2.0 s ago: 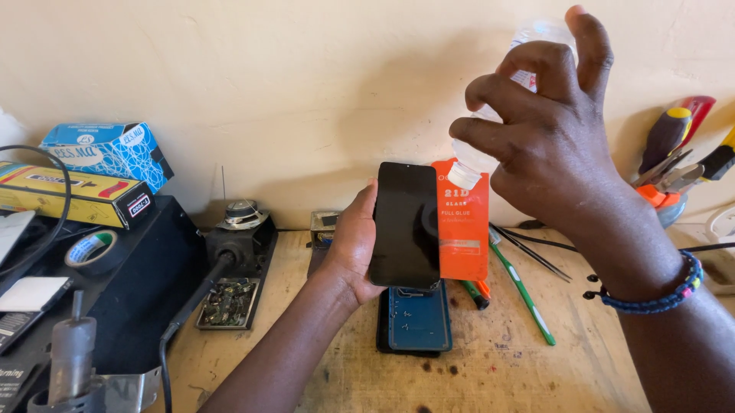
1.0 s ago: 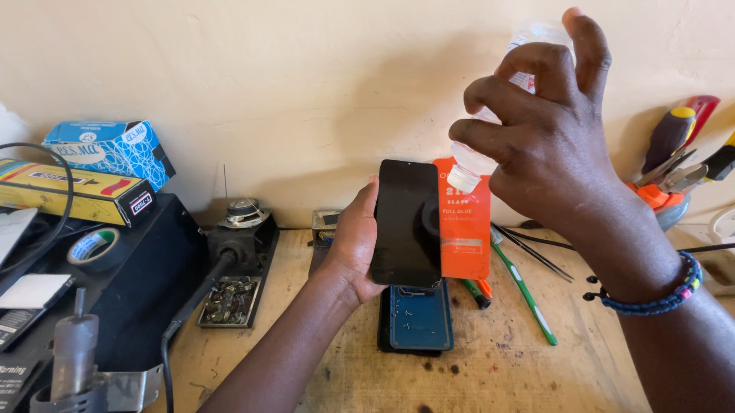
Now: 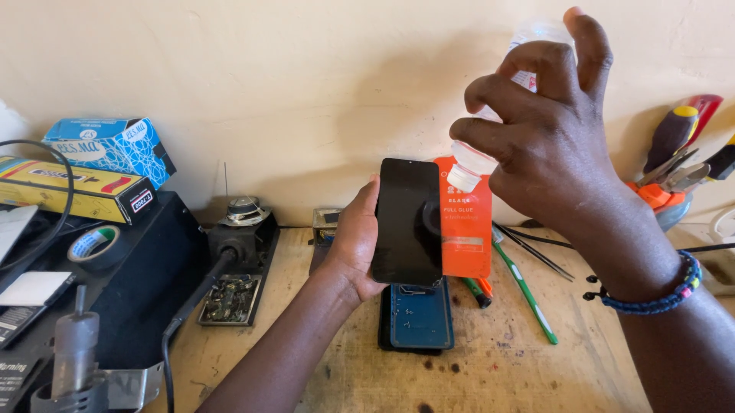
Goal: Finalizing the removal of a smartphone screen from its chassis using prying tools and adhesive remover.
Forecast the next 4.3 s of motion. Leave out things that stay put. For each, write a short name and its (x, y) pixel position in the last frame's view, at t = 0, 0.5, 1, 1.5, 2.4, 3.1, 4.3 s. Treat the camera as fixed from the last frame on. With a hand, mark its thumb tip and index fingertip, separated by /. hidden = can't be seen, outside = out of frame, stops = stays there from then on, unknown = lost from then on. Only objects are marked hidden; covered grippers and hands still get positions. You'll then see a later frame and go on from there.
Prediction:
clear plastic bottle: (511, 102) (507, 105) (575, 130) (674, 250) (670, 269) stops
orange plastic card: (464, 217) (464, 218) (455, 206) (448, 194) (447, 195) (449, 203) (447, 203)
smartphone screen panel: (408, 221) (408, 223) (402, 214) (395, 207) stops
black smartphone chassis: (405, 223) (406, 224) (401, 216) (394, 208) stops
left hand: (374, 175)/(410, 190) (375, 176)/(411, 190) (365, 170)/(416, 170) (352, 162)/(405, 163) (354, 155)/(396, 158) (363, 155)/(402, 156) (373, 149)/(420, 164)
right hand: (517, 118)/(474, 131) (510, 120)/(471, 133) (539, 165)/(586, 86) (639, 253)/(703, 235) (433, 236)/(426, 231) (431, 243)/(421, 232) (433, 245)/(422, 237)

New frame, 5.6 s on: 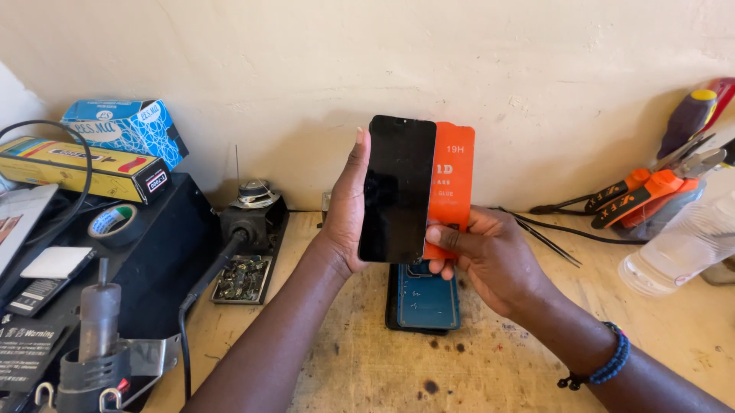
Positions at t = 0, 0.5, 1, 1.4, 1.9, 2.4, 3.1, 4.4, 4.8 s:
orange plastic card: (448, 190) (499, 159) (528, 232) (515, 242) (494, 249) stops
smartphone screen panel: (397, 189) (390, 185) (446, 172) (463, 183) (463, 205) (448, 224) stops
black smartphone chassis: (396, 190) (367, 186) (421, 169) (428, 184) (440, 195) (434, 194) (421, 187) (411, 176) (409, 174)
left hand: (369, 125)/(419, 138) (360, 137)/(409, 161) (447, 201)/(428, 168) (459, 224)/(431, 166) (455, 242)/(443, 181) (444, 236)/(440, 180) (420, 227)/(434, 173) (407, 225)/(428, 159) (398, 222)/(427, 158)
right hand: (431, 235)/(422, 220) (501, 201)/(498, 206) (560, 260)/(570, 221) (556, 221)/(540, 216) (472, 208)/(478, 186) (468, 219)/(463, 210) (468, 217)/(464, 212) (478, 211)/(469, 214) (477, 212)/(473, 212)

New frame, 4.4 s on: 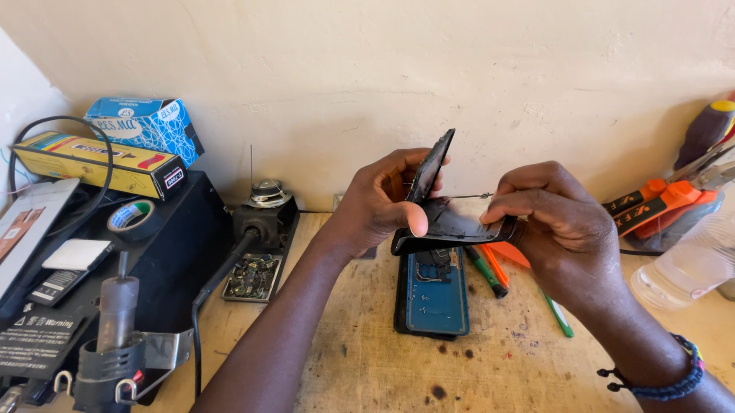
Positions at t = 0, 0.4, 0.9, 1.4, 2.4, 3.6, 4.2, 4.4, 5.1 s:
smartphone screen panel: (457, 224) (458, 224) (460, 223) (463, 222) (467, 188) (471, 184) (467, 185) stops
black smartphone chassis: (426, 178) (425, 175) (421, 174) (415, 174) (363, 147) (372, 144) stops
left hand: (422, 226)/(443, 162) (413, 223)/(442, 160) (403, 218)/(441, 156) (400, 215)/(438, 153) (349, 155)/(375, 111) (388, 157)/(378, 112) (380, 149)/(376, 112) stops
right hand: (492, 215)/(484, 217) (491, 216)/(487, 216) (495, 213)/(488, 218) (496, 216)/(489, 221) (481, 258)/(510, 172) (478, 214)/(536, 144) (519, 192)/(540, 158) (522, 192)/(541, 166) (561, 165)/(536, 166)

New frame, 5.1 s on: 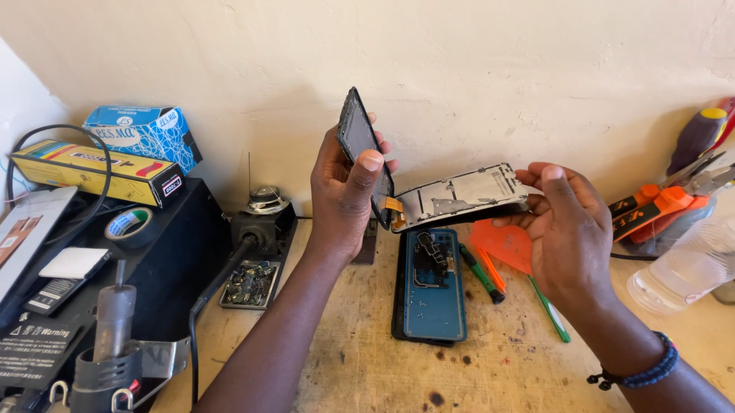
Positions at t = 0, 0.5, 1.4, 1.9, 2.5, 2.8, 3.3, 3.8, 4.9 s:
smartphone screen panel: (459, 196) (467, 198) (489, 223) (492, 221) (523, 202) (535, 198) (524, 195) (437, 240) (316, 316)
black smartphone chassis: (365, 154) (365, 153) (371, 163) (368, 162) (354, 161) (361, 160) (371, 154) (314, 150) (398, 197)
left hand: (373, 155)/(374, 120) (368, 158)/(370, 117) (328, 154)/(388, 124) (331, 148)/(382, 125) (312, 135)/(372, 124) (344, 141)/(377, 127) (375, 151)/(392, 146) (243, 102)/(354, 105) (352, 139)/(438, 168)
right hand: (554, 172)/(530, 172) (513, 199)/(516, 160) (450, 258)/(473, 188) (454, 257)/(477, 187) (481, 234)/(502, 166) (495, 230)/(511, 153) (498, 226)/(504, 156) (437, 252)/(416, 246) (474, 200)/(460, 199)

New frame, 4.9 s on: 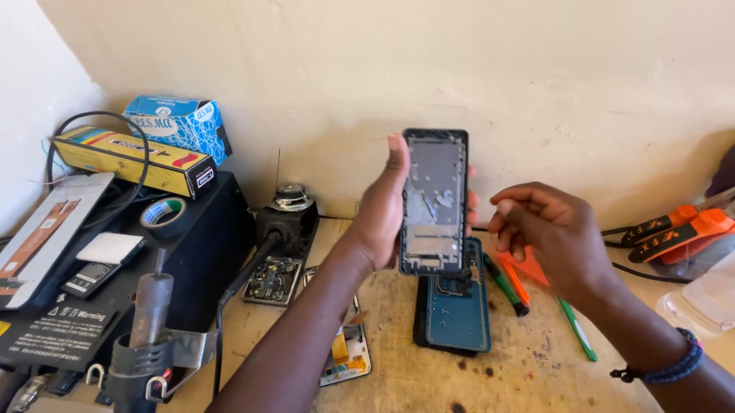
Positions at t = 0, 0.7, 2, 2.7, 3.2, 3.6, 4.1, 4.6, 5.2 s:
black smartphone chassis: (434, 202) (460, 220) (497, 245) (496, 252) (491, 251) (442, 205) (432, 201) (440, 202) (425, 194)
left hand: (394, 142)/(474, 176) (409, 161)/(487, 188) (455, 175)/(526, 200) (453, 184)/(458, 179) (456, 175)/(523, 200) (390, 140)/(472, 169) (378, 141)/(459, 163) (393, 159)/(464, 166) (368, 155)/(447, 155)
right hand: (506, 210)/(491, 208) (459, 272)/(453, 242) (556, 211)/(549, 203) (553, 212)/(547, 204) (545, 211)/(538, 206) (459, 283)/(493, 258) (464, 270)/(470, 265) (462, 268)/(464, 263) (456, 264)/(466, 244)

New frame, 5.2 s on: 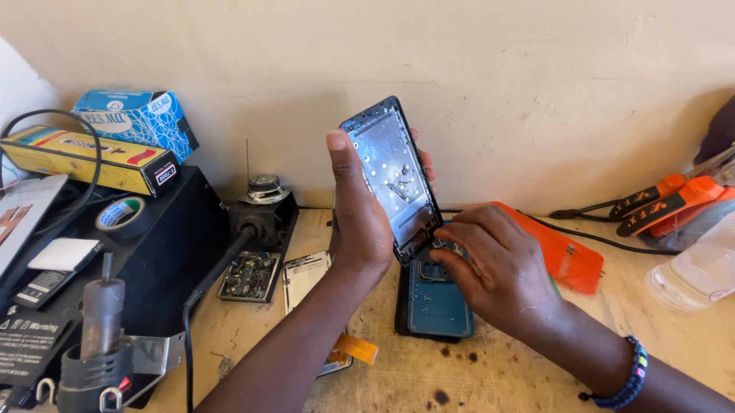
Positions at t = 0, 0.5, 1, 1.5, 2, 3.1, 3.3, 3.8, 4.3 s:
black smartphone chassis: (393, 179) (402, 182) (389, 176) (397, 183) (322, 142) (329, 147) (344, 155) (409, 193) (430, 210)
left hand: (326, 140)/(415, 135) (342, 150)/(427, 143) (325, 124)/(416, 132) (343, 119)/(425, 141) (244, 87)/(352, 96) (253, 97)/(355, 103) (275, 99)/(374, 112) (351, 126)/(440, 151) (382, 143)/(467, 172)
right hand: (430, 251)/(440, 229) (440, 250)/(440, 249) (478, 221)/(492, 244) (513, 250)/(497, 251) (396, 233)/(414, 233) (444, 172)/(494, 194) (460, 166)/(496, 192) (523, 166)/(514, 176) (509, 178)/(495, 175)

